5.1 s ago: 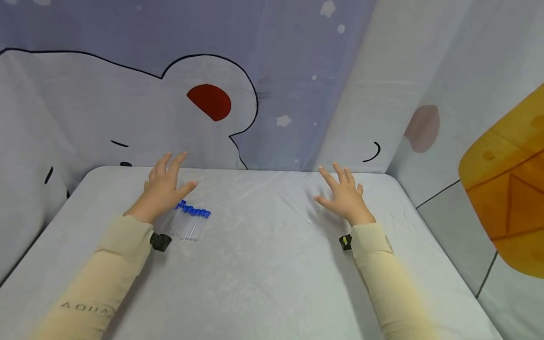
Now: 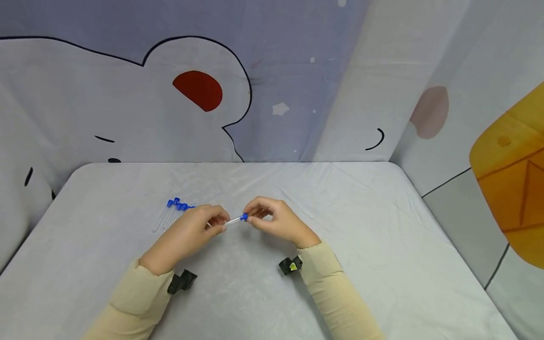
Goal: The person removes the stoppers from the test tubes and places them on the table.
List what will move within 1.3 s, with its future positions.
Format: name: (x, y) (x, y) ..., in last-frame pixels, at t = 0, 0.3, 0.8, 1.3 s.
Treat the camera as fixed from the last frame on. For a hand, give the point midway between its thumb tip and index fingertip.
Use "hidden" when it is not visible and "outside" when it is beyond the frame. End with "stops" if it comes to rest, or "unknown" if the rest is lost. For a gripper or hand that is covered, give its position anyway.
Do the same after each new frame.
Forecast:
clear test tube: (232, 222) (233, 220) (232, 218) (210, 213)
blue stopper: (244, 217) (245, 215) (246, 212) (266, 200)
left hand: (226, 224) (225, 223) (224, 221) (214, 211)
right hand: (244, 217) (243, 214) (245, 211) (262, 197)

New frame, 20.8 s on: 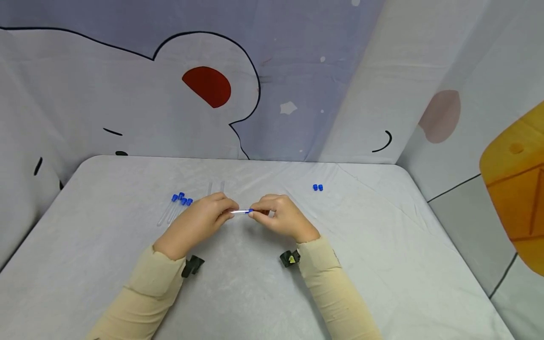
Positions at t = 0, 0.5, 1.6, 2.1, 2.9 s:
clear test tube: (237, 212) (237, 211) (237, 213) (237, 209) (225, 198)
blue stopper: (249, 211) (248, 211) (249, 212) (249, 207) (262, 200)
left hand: (233, 213) (232, 212) (232, 213) (230, 210) (217, 200)
right hand: (247, 214) (246, 214) (247, 214) (246, 209) (259, 200)

